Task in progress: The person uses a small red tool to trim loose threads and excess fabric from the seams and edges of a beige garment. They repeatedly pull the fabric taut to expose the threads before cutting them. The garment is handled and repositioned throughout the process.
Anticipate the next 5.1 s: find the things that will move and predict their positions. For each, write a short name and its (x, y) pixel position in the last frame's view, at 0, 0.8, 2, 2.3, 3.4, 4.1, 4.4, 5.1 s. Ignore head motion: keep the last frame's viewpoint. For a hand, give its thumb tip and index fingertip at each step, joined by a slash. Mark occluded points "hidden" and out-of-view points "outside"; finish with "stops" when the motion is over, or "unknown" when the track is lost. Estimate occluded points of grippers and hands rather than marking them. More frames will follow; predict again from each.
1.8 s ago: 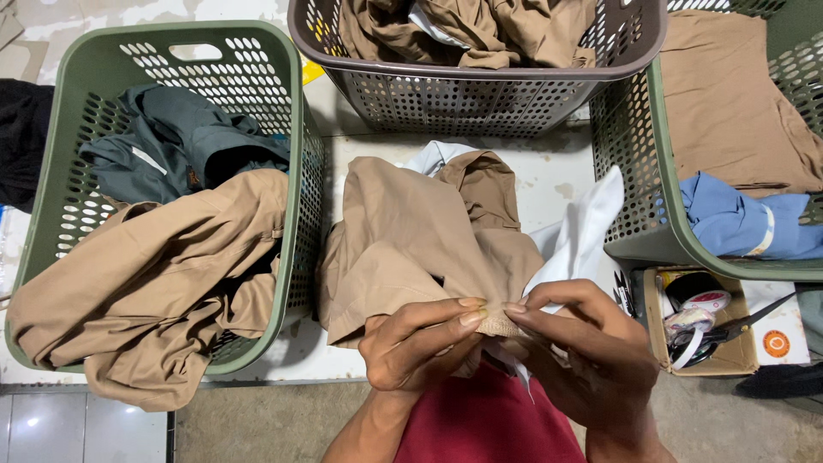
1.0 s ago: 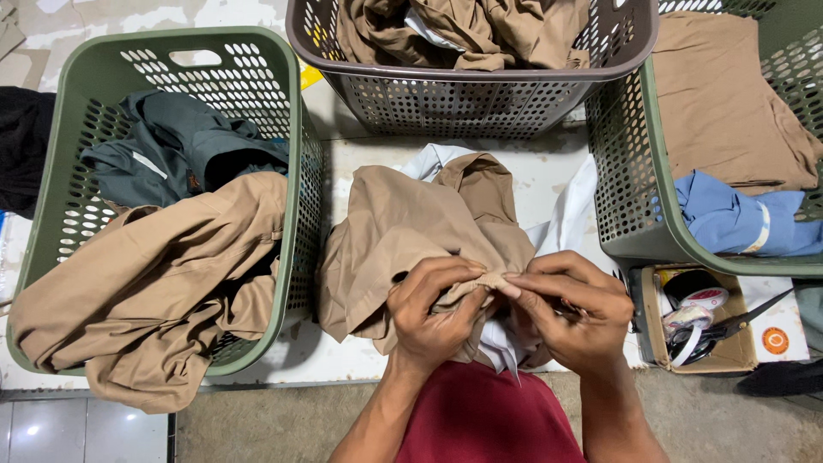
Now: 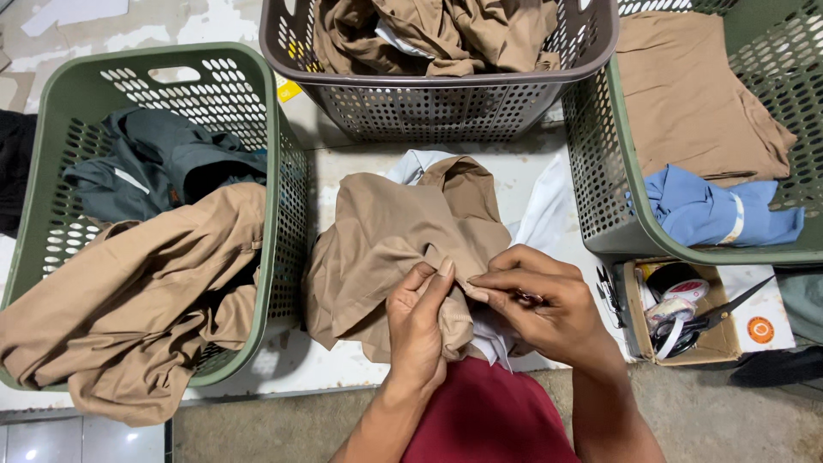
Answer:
red thread snips: (527, 300) (556, 305) (535, 318) (541, 320) (531, 315) (539, 308) (529, 304) (517, 305)
left hand: (445, 265)/(442, 277) (470, 282)/(453, 279) (479, 308)/(450, 301) (469, 310)/(440, 303) (472, 310)/(444, 301) (470, 308)/(443, 297) stops
right hand: (480, 295)/(471, 280) (541, 317)/(518, 252) (518, 322)/(507, 306) (525, 323)/(513, 307) (512, 318)/(503, 302) (517, 311)/(510, 294) (511, 311)/(502, 291) (505, 305)/(498, 291)

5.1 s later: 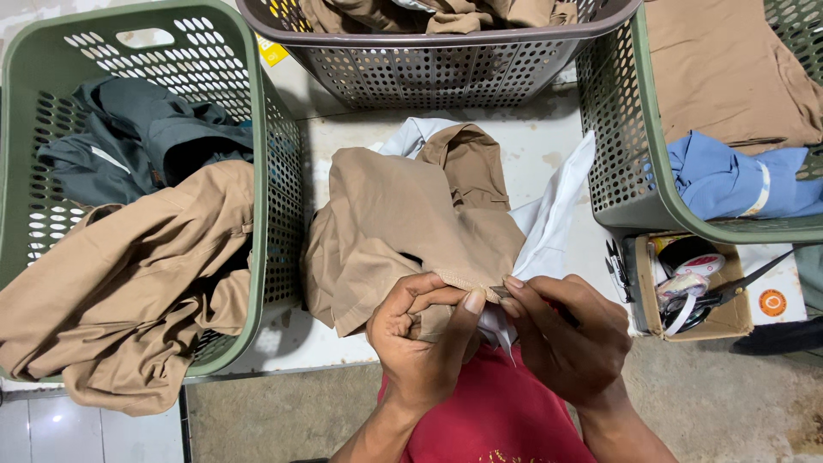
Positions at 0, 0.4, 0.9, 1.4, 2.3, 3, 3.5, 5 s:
red thread snips: (530, 300) (539, 297) (532, 298) (540, 294) (514, 292) (516, 292) (516, 294) (530, 295)
left hand: (475, 296)/(446, 286) (464, 287)/(436, 278) (469, 291)/(442, 278) (453, 285)/(428, 262) (461, 291)/(425, 274) (463, 297)/(433, 278) (467, 295)/(436, 276) (465, 275)/(437, 257)
right hand: (516, 299)/(509, 284) (518, 302)/(507, 283) (515, 303)/(508, 283) (513, 301)/(508, 276) (511, 298)/(503, 276) (515, 301)/(506, 278) (514, 302)/(507, 278) (479, 286)/(485, 247)

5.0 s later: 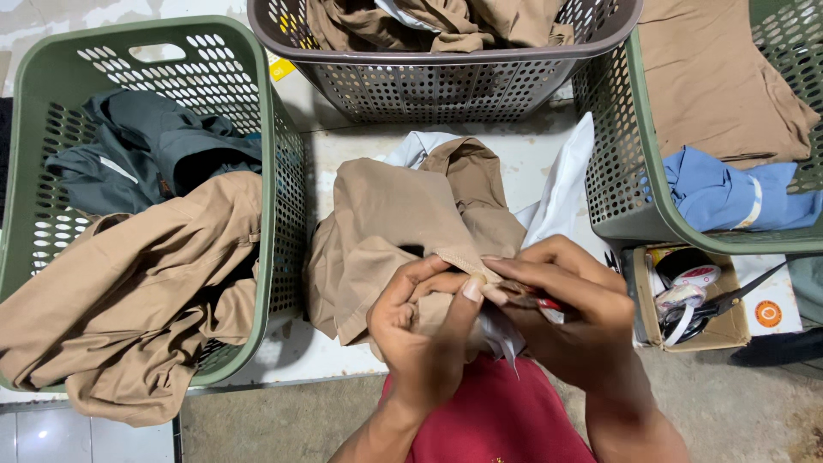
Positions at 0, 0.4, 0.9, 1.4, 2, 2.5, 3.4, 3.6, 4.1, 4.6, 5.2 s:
red thread snips: (540, 301) (501, 286) (537, 318) (531, 316) (542, 329) (527, 312) (547, 309) (540, 315) (528, 285) (542, 286) (540, 278)
left hand: (475, 282)/(447, 265) (457, 242)/(461, 247) (456, 277)/(448, 289) (447, 298)/(435, 302) (447, 308)/(433, 308) (456, 299)/(442, 303) (451, 290)/(439, 292) (449, 284)/(439, 291) (471, 267)/(456, 265) stops
right hand: (490, 293)/(496, 254) (483, 266)/(477, 259) (495, 291)/(499, 283) (490, 320)/(499, 298) (493, 331)/(501, 316) (511, 306)/(494, 297) (499, 310)/(497, 286) (504, 302)/(496, 281) (508, 267)/(500, 266) (509, 260)/(503, 265) (514, 283)/(508, 258)

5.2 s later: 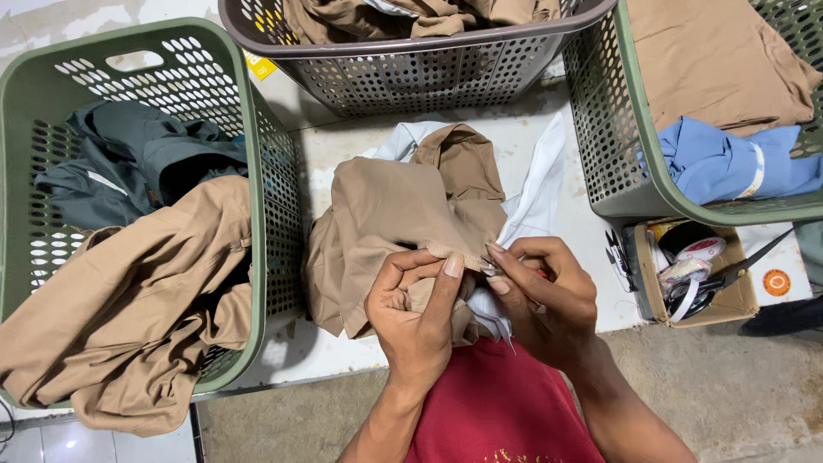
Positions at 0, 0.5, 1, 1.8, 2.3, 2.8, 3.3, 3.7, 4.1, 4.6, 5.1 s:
red thread snips: (529, 268) (520, 268) (523, 280) (525, 284) (529, 278) (530, 271) (516, 264) (524, 272) (521, 274) (523, 275) (528, 281)
left hand: (454, 263)/(437, 260) (452, 263)/(437, 260) (458, 266)/(443, 265) (467, 276)/(451, 274) (468, 274)/(451, 271) (465, 269)/(451, 268) (462, 262)/(449, 261) (462, 262)/(450, 261) (463, 263)/(452, 264) (463, 263)/(453, 262) (469, 269)/(455, 265)
right hand: (502, 275)/(494, 250) (496, 267)/(489, 253) (495, 287)/(495, 247) (487, 279)/(487, 268) (482, 276)/(487, 270) (489, 274)/(494, 273) (513, 276)/(504, 250) (498, 274)/(496, 255) (500, 270)/(494, 256) (498, 266)/(493, 257) (482, 269)/(483, 249)

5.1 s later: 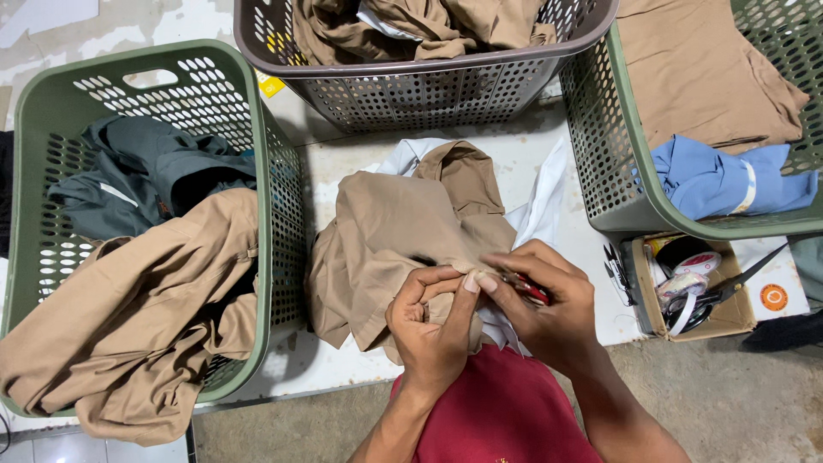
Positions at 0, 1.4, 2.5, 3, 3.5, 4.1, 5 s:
beige trousers with white pocket lining: (411, 244) (424, 260) (417, 273) (413, 273) (407, 268) stops
red thread snips: (529, 289) (552, 173) (624, 146) (620, 146) (606, 163) (542, 189) (538, 303)
left hand: (471, 278)/(458, 274) (356, 259)/(350, 252) (392, 323)/(372, 305) (470, 294)/(462, 282) (476, 282)/(465, 279) (416, 301)/(413, 296) (461, 329)/(455, 309)
right hand: (484, 278)/(485, 259) (496, 172)/(512, 163) (576, 135)/(586, 150) (575, 127)/(586, 151) (566, 139)/(572, 161) (512, 186)/(524, 183) (486, 311)/(482, 306)

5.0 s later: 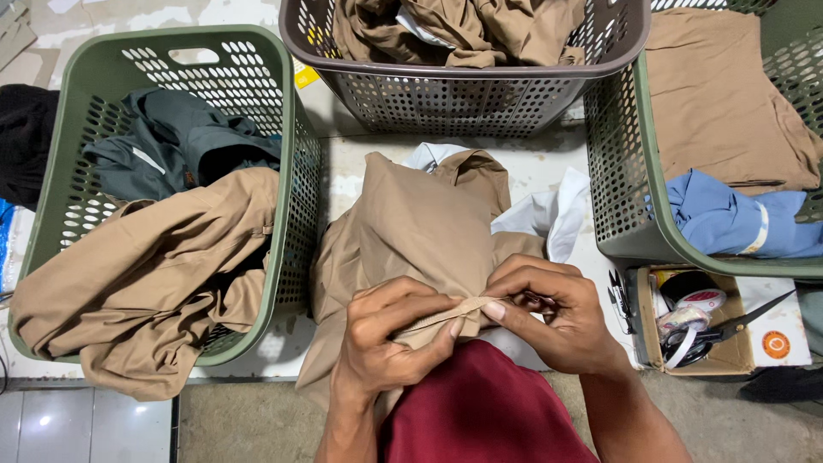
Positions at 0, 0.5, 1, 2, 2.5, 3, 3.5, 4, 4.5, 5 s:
red thread snips: (538, 304) (524, 304) (517, 309) (517, 310) (521, 300) (504, 297) (487, 294) stops
left hand: (461, 319)/(457, 299) (448, 332)/(450, 334) (447, 302)/(453, 303) (463, 292)/(465, 294) (462, 289)/(464, 291) (462, 285)/(465, 285) (460, 291)/(464, 289) (463, 292)/(463, 292) stops
right hand: (487, 305)/(483, 301) (475, 319)/(483, 328) (460, 308)/(461, 282) (479, 282)/(480, 289) (482, 279)/(480, 285) (501, 292)/(486, 254) (491, 298)/(479, 275) (491, 300)/(479, 281) stops

